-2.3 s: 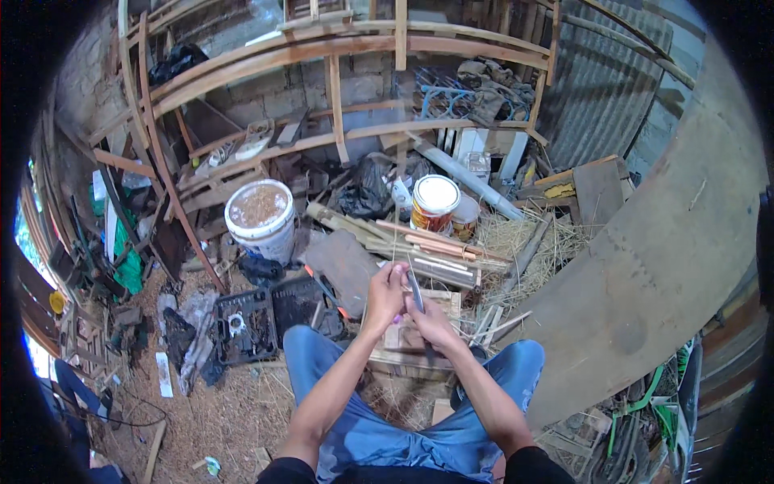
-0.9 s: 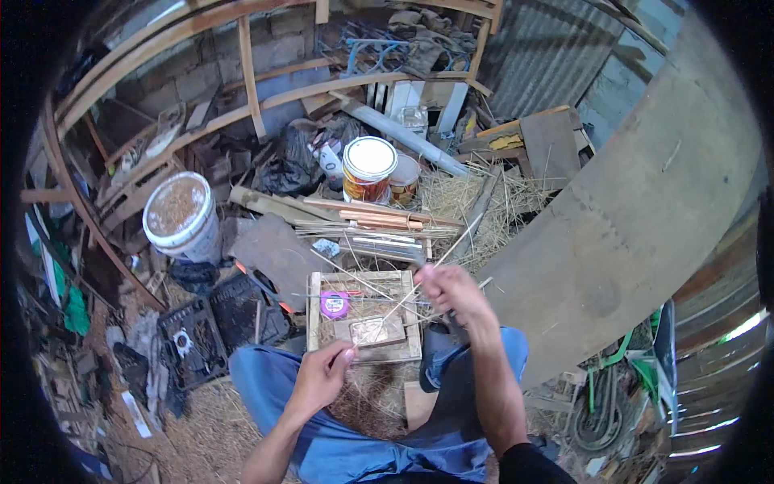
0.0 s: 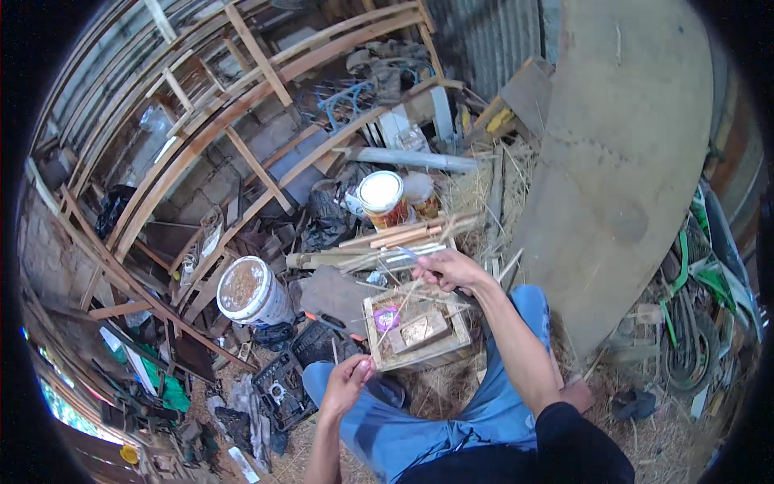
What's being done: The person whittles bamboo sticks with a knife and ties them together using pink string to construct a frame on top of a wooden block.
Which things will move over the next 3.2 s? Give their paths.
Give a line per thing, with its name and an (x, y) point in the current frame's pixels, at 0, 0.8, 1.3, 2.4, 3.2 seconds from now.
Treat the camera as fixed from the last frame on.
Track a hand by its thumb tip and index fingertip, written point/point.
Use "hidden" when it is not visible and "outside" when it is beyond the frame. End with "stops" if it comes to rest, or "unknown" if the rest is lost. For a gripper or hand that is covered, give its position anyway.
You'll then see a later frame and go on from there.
knife with black handle: (433, 271) (435, 255) (420, 267) (407, 294) (423, 280)
thin bamboo stick: (400, 305) (407, 266) (377, 226) (426, 243) (417, 257)
left hand: (366, 357)/(373, 365) (356, 322)/(358, 317) (357, 297)/(364, 296) (381, 309)/(382, 301) (377, 316)/(378, 311)
right hand: (418, 255)/(415, 272) (419, 240)/(417, 253) (401, 259)/(399, 263) (394, 286)/(397, 296) (406, 267)/(402, 275)

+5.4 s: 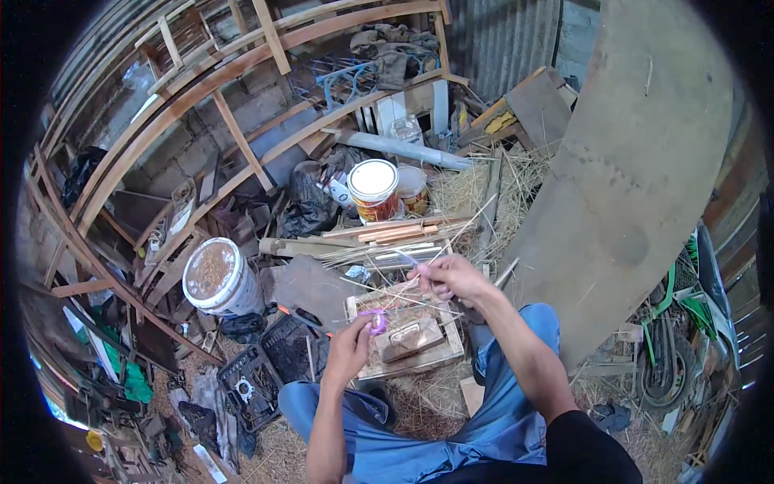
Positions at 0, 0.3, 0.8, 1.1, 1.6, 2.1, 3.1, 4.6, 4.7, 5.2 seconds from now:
knife with black handle: (433, 277) (436, 283) (450, 271) (489, 238) (437, 261) (415, 287) (445, 273) (444, 274) (438, 279) (413, 331)
thin bamboo stick: (433, 257) (440, 251) (428, 272) (411, 285) (386, 230) (438, 250) (415, 285) (350, 324) (329, 316) (322, 306)
left hand: (367, 324)/(372, 316) (368, 326)/(372, 318) (353, 325)/(357, 320) (332, 329)/(337, 328) (353, 307)/(359, 306) (375, 317)/(377, 311) (386, 310)/(387, 304) (372, 309)/(371, 302) (372, 305)/(371, 297) (363, 312)/(366, 308)
right hand: (420, 265)/(412, 274) (415, 270)/(405, 278) (437, 256)/(432, 266) (487, 222)/(479, 231) (434, 249)/(430, 238) (405, 276)/(397, 285) (433, 258)/(424, 270) (420, 273)/(425, 274) (413, 276)/(418, 280) (394, 320)/(396, 327)

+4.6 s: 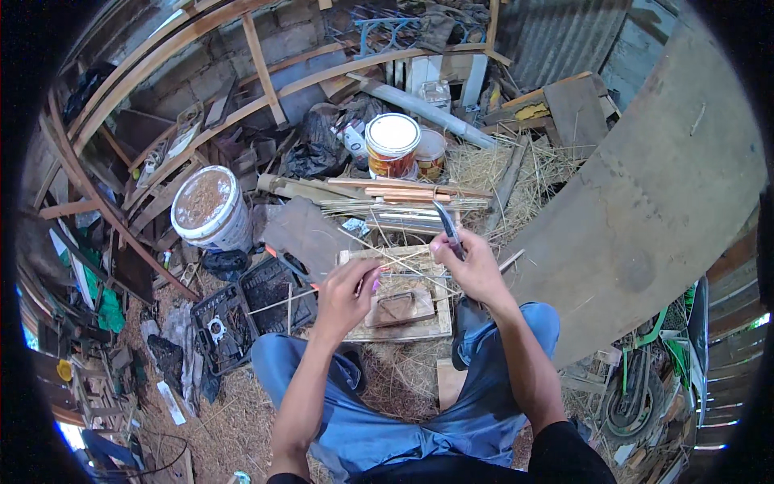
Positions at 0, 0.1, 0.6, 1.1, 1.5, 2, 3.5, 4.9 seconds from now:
knife with black handle: (458, 248) (449, 252) (406, 300) (405, 320) (387, 312) (386, 325) (392, 321) (385, 248)
thin bamboo stick: (343, 282) (322, 269) (314, 255) (306, 273) (311, 276) (304, 285) (312, 281) (407, 163)
left hand: (372, 270)/(372, 262) (372, 265)/(374, 257) (357, 270)/(361, 266) (348, 290)/(347, 288) (356, 295)/(354, 294) (354, 298)/(352, 297) (355, 297)/(355, 294) (364, 251)/(368, 244)
right hand: (433, 242)/(437, 244) (424, 243)/(427, 248) (387, 285)/(389, 292) (393, 317)/(409, 324) (385, 317)/(393, 313) (388, 330)/(390, 326) (394, 325)/(395, 322) (387, 247)/(387, 234)

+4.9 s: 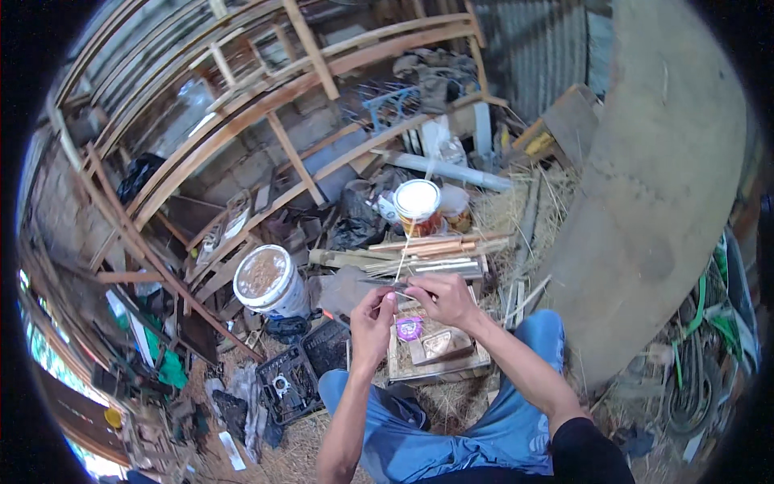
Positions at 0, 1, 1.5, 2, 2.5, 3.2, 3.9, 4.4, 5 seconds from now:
knife with black handle: (409, 289) (435, 278) (418, 300) (425, 295) (432, 280) (492, 249) (448, 288) (453, 280) (435, 296)
thin bamboo stick: (414, 224) (450, 237) (451, 241) (448, 247) (428, 259) (407, 291) (405, 262) (436, 263) (438, 268)
left hand: (392, 292)/(395, 288) (401, 310)/(405, 310) (395, 314)/(399, 311) (400, 318)/(404, 317) (405, 321)/(408, 317) (378, 339)/(383, 339) (383, 315)/(384, 308) (398, 329)/(400, 326) (394, 330)/(392, 327)
right hand: (409, 288)/(409, 279) (433, 275)/(428, 285) (413, 293)/(398, 295) (424, 289)/(419, 291) (428, 277)/(419, 280) (482, 224)/(472, 227) (436, 278)/(432, 270) (445, 252)/(428, 262) (422, 281)/(415, 297)

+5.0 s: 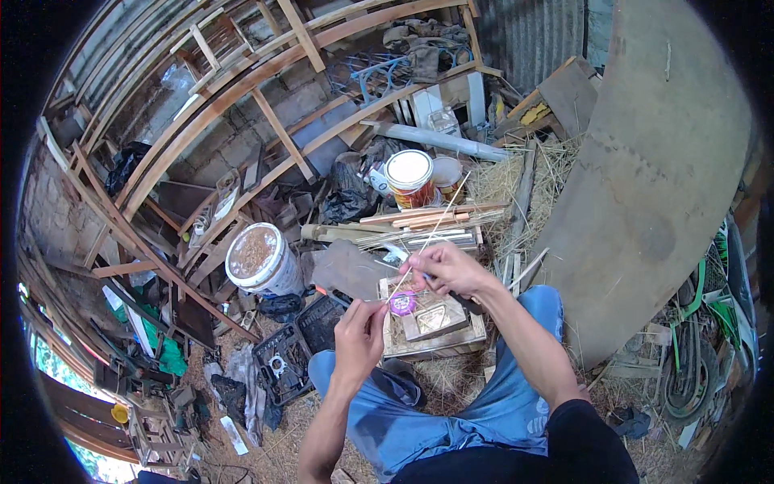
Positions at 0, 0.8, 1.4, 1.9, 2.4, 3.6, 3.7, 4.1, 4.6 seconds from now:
knife with black handle: (426, 270) (457, 247) (406, 297) (439, 254) (445, 248) (413, 298) (416, 296) (435, 266) (481, 239)
thin bamboo stick: (428, 240) (423, 256) (420, 219) (421, 256) (423, 257) (341, 213) (357, 203) (431, 214) (419, 261)
left hand: (383, 306)/(382, 304) (368, 319)/(366, 316) (380, 299)/(382, 294) (371, 317)/(371, 313) (370, 323)/(372, 318) (378, 260)/(376, 255) (377, 254)/(377, 249) (393, 278)/(396, 272) (376, 308)/(378, 306)
right hand: (411, 254)/(405, 271) (441, 221)/(430, 236) (387, 276)/(375, 280) (421, 244)/(409, 260) (433, 233)/(425, 249) (394, 281)/(393, 289) (398, 271)/(399, 281) (419, 238)/(403, 239) (462, 205)/(450, 217)

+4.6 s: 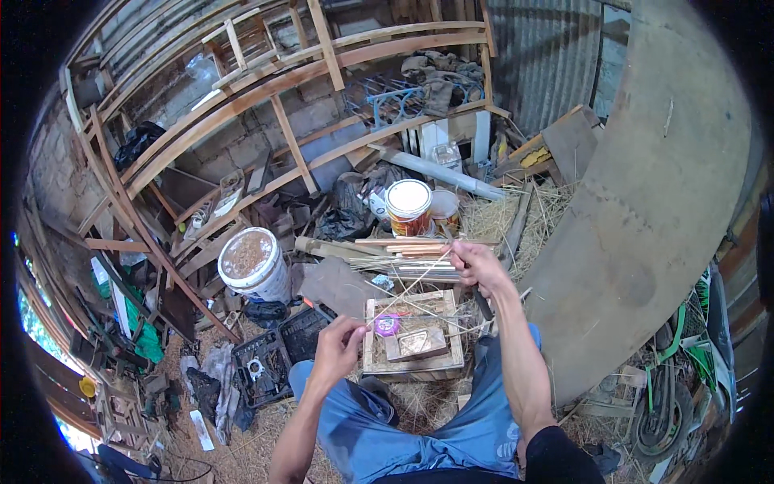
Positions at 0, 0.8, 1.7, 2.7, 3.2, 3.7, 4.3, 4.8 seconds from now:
knife with black handle: (469, 272) (431, 283) (428, 305) (403, 307) (490, 252) (452, 291) (461, 258) (447, 295)
thin bamboo stick: (410, 286) (421, 279) (419, 277) (422, 266) (402, 294) (421, 290) (398, 282) (423, 293)
left hand: (366, 324)/(368, 322) (385, 325)/(390, 326) (375, 326)/(380, 328) (380, 320)/(387, 323) (363, 345)/(368, 353) (380, 338)/(386, 343) (366, 337)/(376, 341) (378, 341)/(384, 348)
right hand: (456, 240)/(443, 250) (421, 273)/(418, 284) (412, 276)/(402, 288) (392, 292)/(383, 303) (479, 230)/(467, 241) (434, 261)/(428, 278) (449, 254)/(452, 240) (432, 271)/(422, 287)

